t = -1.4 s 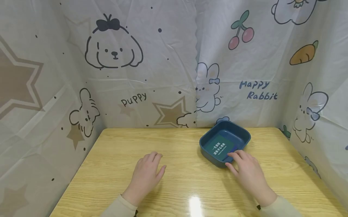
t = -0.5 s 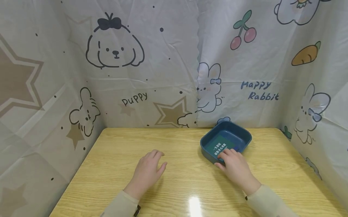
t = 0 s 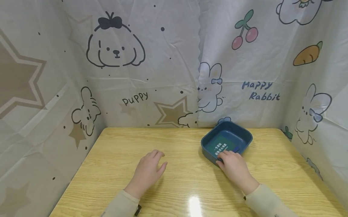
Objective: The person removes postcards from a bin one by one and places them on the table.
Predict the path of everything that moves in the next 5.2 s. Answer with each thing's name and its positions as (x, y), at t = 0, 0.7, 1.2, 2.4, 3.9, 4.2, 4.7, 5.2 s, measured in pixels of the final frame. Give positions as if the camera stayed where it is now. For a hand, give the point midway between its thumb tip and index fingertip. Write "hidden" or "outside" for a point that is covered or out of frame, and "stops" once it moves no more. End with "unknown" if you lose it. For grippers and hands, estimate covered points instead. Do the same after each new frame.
dark blue plastic bin: (227, 143) (225, 145) (222, 146) (211, 149) (205, 150) (203, 150) (200, 150) (198, 149)
left hand: (163, 158) (164, 157) (167, 155) (179, 150) (180, 153) (178, 155) (176, 157) (176, 158)
right hand: (212, 158) (210, 161) (209, 163) (202, 169) (200, 171) (200, 171) (201, 169) (201, 167)

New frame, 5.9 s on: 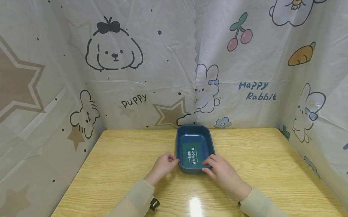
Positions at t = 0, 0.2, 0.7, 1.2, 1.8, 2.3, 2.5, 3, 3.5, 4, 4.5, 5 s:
dark blue plastic bin: (195, 149) (195, 149) (196, 149) (195, 149) (195, 149) (194, 151) (193, 152) (192, 155) (191, 159) (190, 163) (189, 165) (189, 167)
left hand: (173, 158) (172, 154) (172, 148) (172, 147) (172, 148) (171, 149) (170, 150) (169, 154) (167, 158) (166, 162) (165, 164) (165, 166)
right hand: (198, 165) (204, 154) (211, 147) (209, 147) (208, 148) (207, 150) (206, 151) (206, 155) (205, 158) (205, 163) (204, 165) (204, 167)

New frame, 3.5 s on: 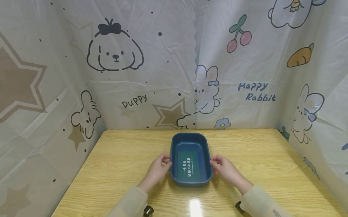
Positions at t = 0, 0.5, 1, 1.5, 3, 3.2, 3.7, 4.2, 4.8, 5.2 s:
dark blue plastic bin: (191, 159) (190, 163) (189, 165) (189, 167) (188, 172) (188, 172) (188, 174) (188, 175) stops
left hand: (167, 158) (166, 162) (165, 164) (165, 166) (164, 171) (164, 172) (163, 173) stops
right hand: (205, 158) (205, 163) (204, 165) (204, 167) (204, 172) (204, 173) (203, 174) stops

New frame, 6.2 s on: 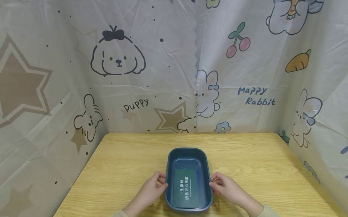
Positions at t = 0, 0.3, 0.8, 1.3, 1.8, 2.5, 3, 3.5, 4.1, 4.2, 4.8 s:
left hand: (164, 178) (164, 178) (164, 178) (164, 172) (165, 163) stops
right hand: (204, 180) (205, 180) (205, 180) (205, 178) (204, 175) (203, 176) (203, 176) (203, 176) (203, 177) (203, 176) (203, 163)

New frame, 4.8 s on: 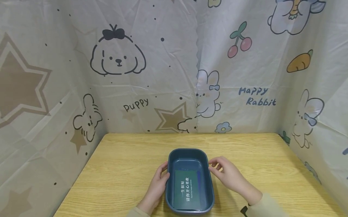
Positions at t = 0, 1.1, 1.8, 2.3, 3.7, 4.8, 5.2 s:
green postcard with white text: (186, 189) (186, 189) (187, 189) (187, 189) (186, 188) (185, 186) (188, 180)
right hand: (204, 164) (186, 170) (188, 173) (188, 173) (189, 170) (189, 165) (191, 160)

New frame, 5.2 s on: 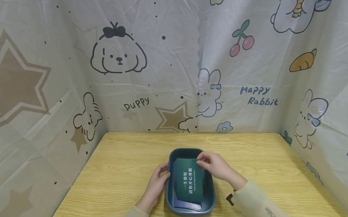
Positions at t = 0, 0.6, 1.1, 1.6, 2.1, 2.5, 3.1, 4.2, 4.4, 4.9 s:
green postcard with white text: (189, 180) (201, 169) (212, 168) (228, 168) (231, 179) (230, 182) (229, 184) stops
right hand: (192, 160) (204, 147) (214, 146) (225, 148) (227, 158) (226, 161) (225, 164) stops

